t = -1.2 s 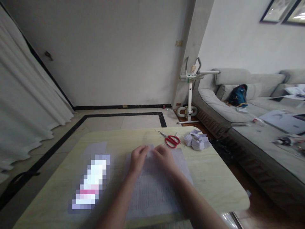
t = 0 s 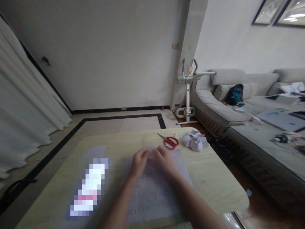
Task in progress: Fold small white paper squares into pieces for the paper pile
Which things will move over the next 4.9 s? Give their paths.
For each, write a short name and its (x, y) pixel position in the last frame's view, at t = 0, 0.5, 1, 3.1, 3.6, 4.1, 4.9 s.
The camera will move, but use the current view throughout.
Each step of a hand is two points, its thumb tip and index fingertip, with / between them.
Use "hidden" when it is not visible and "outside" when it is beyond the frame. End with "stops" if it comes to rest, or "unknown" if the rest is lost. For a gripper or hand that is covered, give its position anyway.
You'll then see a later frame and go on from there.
small white paper square: (152, 153) (154, 155) (153, 158) hidden (150, 147) (152, 150) (151, 150)

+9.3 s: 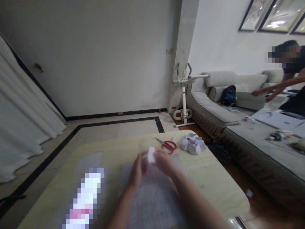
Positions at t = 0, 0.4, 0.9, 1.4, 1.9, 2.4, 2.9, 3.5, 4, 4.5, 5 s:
small white paper square: (152, 155) (149, 156) (147, 159) (148, 158) (149, 157) (149, 153) (149, 155) (148, 158) stops
left hand: (143, 154)/(151, 153) (149, 157)/(149, 159) (145, 155)/(145, 157) (146, 156)/(148, 158) (149, 157)/(150, 159) (148, 157)/(149, 153) (146, 157)/(148, 157) (145, 158)/(147, 157) (142, 157)/(144, 157) (143, 157)/(144, 157) (144, 155)/(145, 156)
right hand: (153, 154)/(155, 157) (152, 153)/(154, 157) (150, 156)/(152, 158) (150, 155)/(151, 157) (151, 153)/(154, 157) (150, 153)/(146, 155) (152, 153)/(151, 152) (152, 155)/(150, 152) stops

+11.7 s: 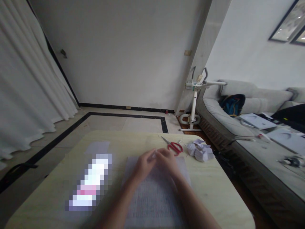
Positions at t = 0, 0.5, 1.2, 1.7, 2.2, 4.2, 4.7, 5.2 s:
left hand: (156, 158)/(157, 149) (156, 154)/(157, 154) (157, 155)/(157, 157) (155, 154)/(157, 158) (155, 154)/(157, 158) (153, 153)/(151, 154) (154, 153)/(152, 154) (150, 150)/(150, 152)

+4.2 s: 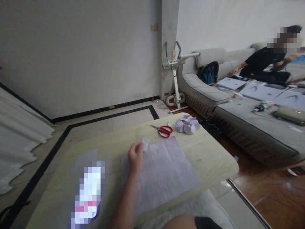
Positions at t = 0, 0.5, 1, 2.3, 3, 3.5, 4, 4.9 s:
small white paper square: (145, 145) (146, 145) (138, 143) (146, 142) (143, 145) (146, 146) (147, 145) (146, 149)
left hand: (143, 143)/(142, 145) (143, 143)/(143, 145) (139, 142)/(140, 144) (142, 145)/(143, 141) (143, 144)/(145, 144) (146, 145)/(148, 142) (144, 144)/(149, 141) (146, 144)/(149, 145)

